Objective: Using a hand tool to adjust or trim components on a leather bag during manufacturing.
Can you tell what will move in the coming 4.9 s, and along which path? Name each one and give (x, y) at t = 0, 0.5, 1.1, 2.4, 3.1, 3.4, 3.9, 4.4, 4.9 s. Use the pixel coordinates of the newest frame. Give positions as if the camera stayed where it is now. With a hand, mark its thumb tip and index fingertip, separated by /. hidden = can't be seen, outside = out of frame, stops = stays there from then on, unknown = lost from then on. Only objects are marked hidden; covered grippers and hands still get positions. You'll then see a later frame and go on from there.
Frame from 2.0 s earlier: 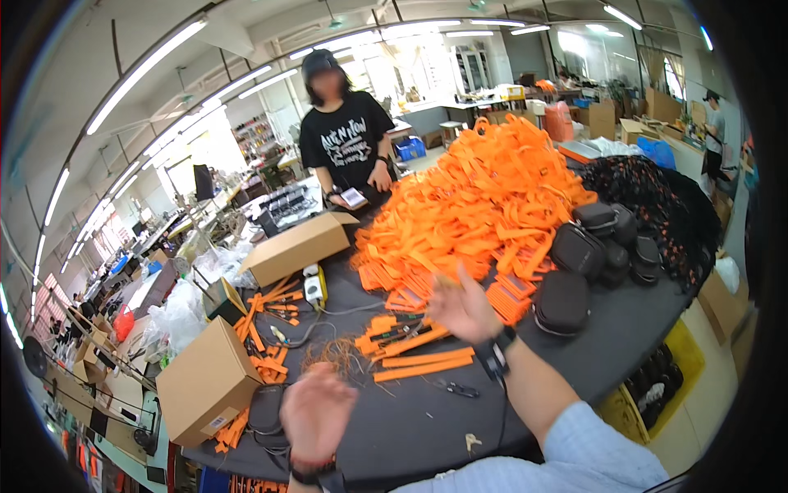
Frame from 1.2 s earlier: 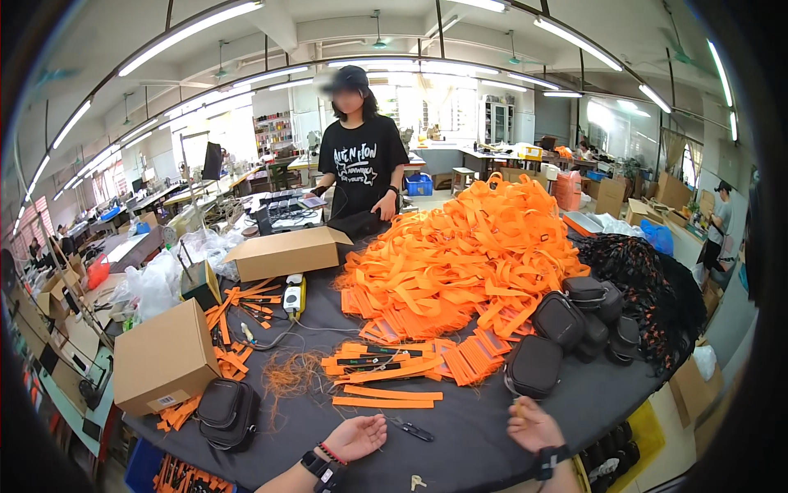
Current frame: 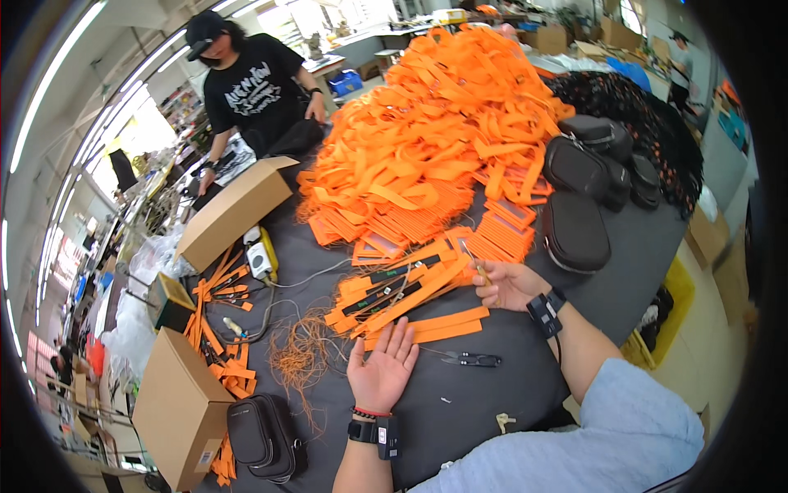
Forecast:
dark brown leather zip bag: (575, 232) (575, 232) (575, 232) (453, 386) (445, 401) (445, 402) (455, 422) (468, 433) (474, 436)
wooden-handled awl: (477, 265) (472, 267) (492, 267) (540, 315) (477, 357) (476, 367) (496, 391) (506, 400) (512, 407)
left hand: (360, 338)/(393, 321) (348, 337)/(381, 318) (343, 343)/(353, 346) (449, 430)/(407, 385) (428, 385)/(417, 369) (429, 380)/(421, 376) (433, 402)/(439, 406) (436, 410)/(450, 416) (437, 419)/(453, 425)
right hand: (487, 271)/(467, 267) (481, 266)/(460, 270) (487, 276)/(473, 281) (518, 326)/(511, 319) (462, 405)/(447, 373) (462, 409)/(445, 383) (475, 419)/(464, 413) (482, 428)/(470, 422) (483, 437)/(474, 430)

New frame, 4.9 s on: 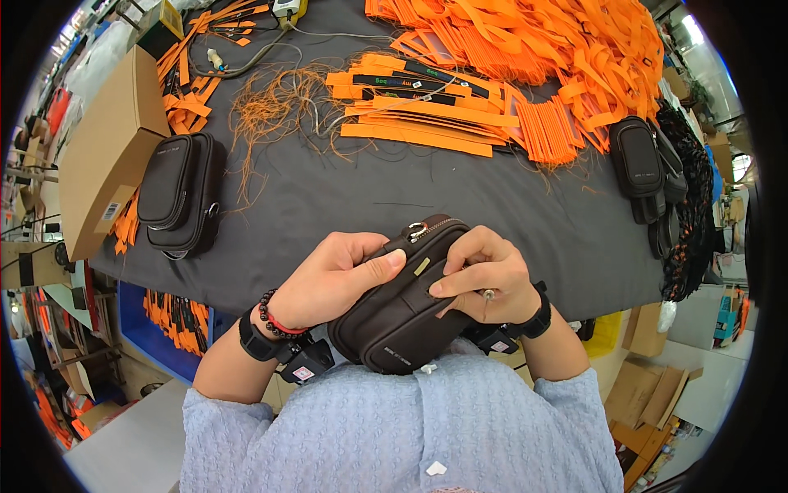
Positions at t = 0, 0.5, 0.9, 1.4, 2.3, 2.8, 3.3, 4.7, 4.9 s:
dark brown leather zip bag: (404, 302) (408, 235) (391, 238) (410, 240) (402, 247) (399, 250) (387, 251) (419, 247) (424, 245)
wooden-handled awl: (488, 295) (515, 251) (442, 236) (473, 216) (463, 215) (458, 216) (450, 234) (467, 207) (469, 206)
left hand: (402, 254)/(409, 274) (382, 224)/(372, 224) (388, 245)/(386, 234) (416, 243)/(417, 235) (401, 247)/(409, 237) (395, 250)/(405, 239) (386, 249)/(389, 242) (407, 246)/(419, 221) (409, 243)/(423, 219)
right hand: (434, 310)/(435, 295) (440, 257)/(467, 203) (415, 243)/(423, 214) (437, 232)/(427, 218) (431, 230)/(414, 219) (427, 235)/(411, 225) (410, 246)/(407, 235) (432, 226)/(426, 215) (432, 218)/(426, 203)

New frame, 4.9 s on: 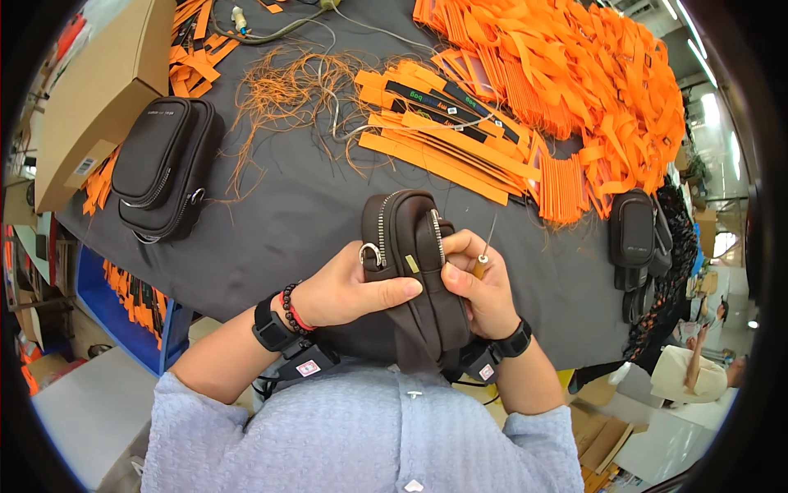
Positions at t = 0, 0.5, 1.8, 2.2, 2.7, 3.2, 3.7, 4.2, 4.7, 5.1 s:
dark brown leather zip bag: (412, 274) (414, 274) (407, 291) (406, 295) (398, 305) (389, 317) (405, 292) (366, 259) stops
wooden-handled awl: (483, 259) (482, 261) (539, 275) (535, 278) (450, 256) (390, 281) (544, 264) (447, 327) (473, 294) (508, 281)
left hand: (417, 288)/(431, 260) (398, 255)/(427, 252) (365, 278)/(429, 244) (365, 282)/(430, 252) (375, 270)/(420, 266) (377, 252)/(404, 264) (348, 238)/(407, 237) (264, 191)/(356, 192) (273, 190)/(357, 191) (284, 188)/(366, 192)
right hand: (443, 263)/(438, 243) (447, 263)/(448, 234) (491, 271)/(499, 245) (484, 275)/(493, 249) (431, 270)/(437, 249) (417, 277)/(410, 257) (523, 277)/(535, 267) (444, 339)/(456, 320) (451, 318)/(470, 294) (488, 287)/(478, 294)

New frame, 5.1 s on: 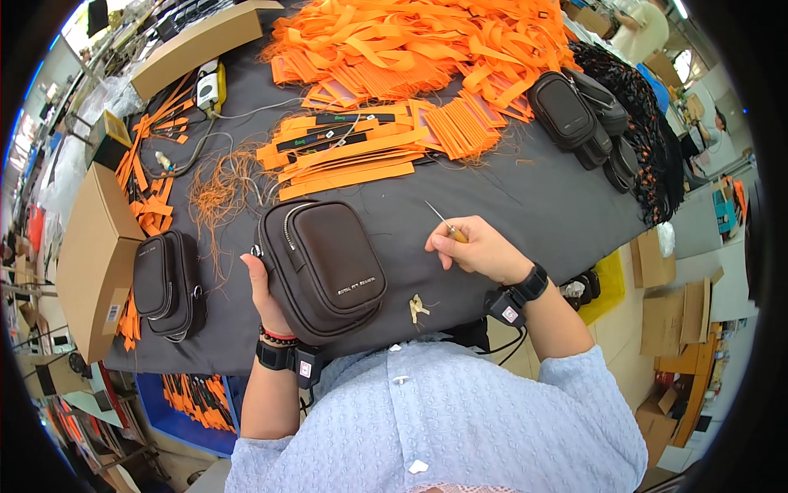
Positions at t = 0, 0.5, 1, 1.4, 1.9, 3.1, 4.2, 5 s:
dark brown leather zip bag: (321, 270) (364, 272) (359, 300) (367, 305) (317, 307) (390, 301) (388, 290) (322, 238)
wooden-handled awl: (451, 228) (434, 201) (376, 248) (393, 258) (337, 283) (378, 234) (385, 224) (335, 197)
left hand: (241, 255)/(297, 228) (331, 249)/(339, 265) (340, 272)/(307, 243) (350, 287)/(329, 269) (322, 337)/(335, 319) (363, 294)/(367, 277) (353, 270)/(358, 263) (347, 241)/(342, 223)
right hand: (435, 242)/(434, 253) (390, 227)/(384, 205) (353, 279)/(358, 250) (361, 296)/(364, 267) (319, 329)/(318, 296) (358, 266)/(367, 270) (366, 250)/(371, 256) (337, 201)/(320, 198)

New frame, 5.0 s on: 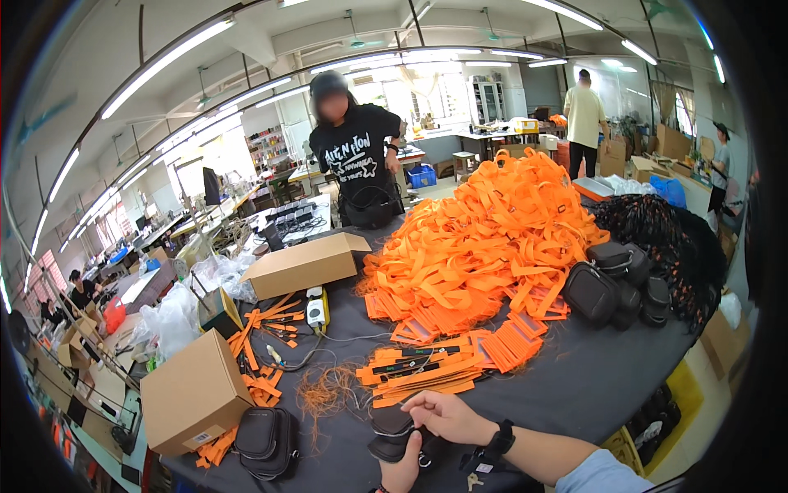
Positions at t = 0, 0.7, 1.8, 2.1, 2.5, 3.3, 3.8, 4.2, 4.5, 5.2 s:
dark brown leather zip bag: (401, 434) (400, 438) (418, 435) (420, 439) (421, 447) (421, 449) (421, 449) (421, 451) (410, 464) (433, 472)
wooden-handled awl: (412, 408) hidden (451, 417) (461, 422) (438, 421) (441, 425) (441, 423) (442, 425) (437, 432) (440, 425)
left hand: (419, 436)/(417, 425) (411, 437)/(405, 421) (413, 434)/(417, 425) (423, 440)/(424, 428) (432, 457)/(433, 437) (433, 468)/(432, 443) (432, 467)/(433, 442) (432, 468)/(431, 445) (409, 455)/(418, 438) (441, 473)/(442, 463)
right hand: (413, 410)/(402, 408) (397, 411)/(393, 414) (467, 433)/(452, 421) (461, 440)/(450, 421) (429, 439)/(426, 421) (431, 442)/(429, 426) (431, 444)/(431, 426) (430, 445)/(431, 428) (420, 451)/(426, 434) (428, 448)/(425, 424)

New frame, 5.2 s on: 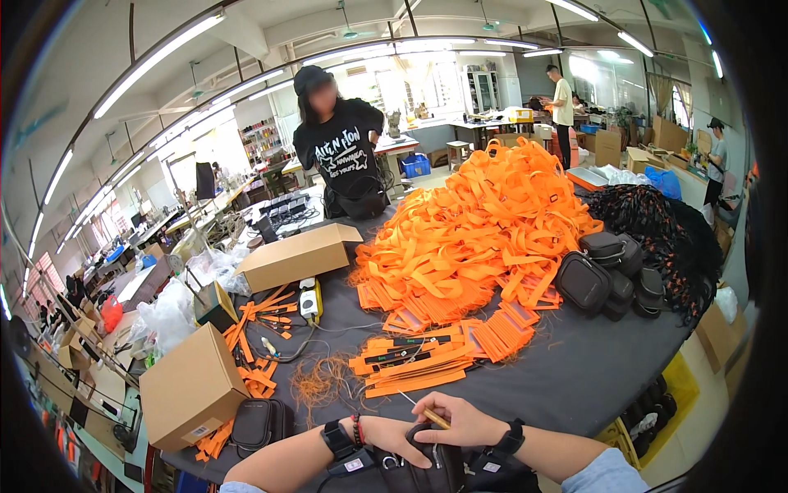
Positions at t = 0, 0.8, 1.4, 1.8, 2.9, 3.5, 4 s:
dark brown leather zip bag: (425, 462) (462, 455) (456, 454) (453, 449) (438, 440) (439, 444) (428, 442)
wooden-handled awl: (431, 415) (480, 410) (482, 412) (486, 408) (478, 383) (469, 387) (454, 392)
left hand: (432, 463)/(434, 453) (435, 461)/(440, 428) (424, 456)/(439, 435) (440, 476)/(432, 430) (435, 481)/(447, 441) (434, 483)/(451, 449) (436, 478)/(447, 451)
right hand: (419, 438)/(416, 414) (460, 434)/(469, 409) (462, 427)/(473, 410) (465, 421)/(478, 405) (480, 400)/(469, 394) (469, 411)/(466, 403) (451, 424)/(441, 411)

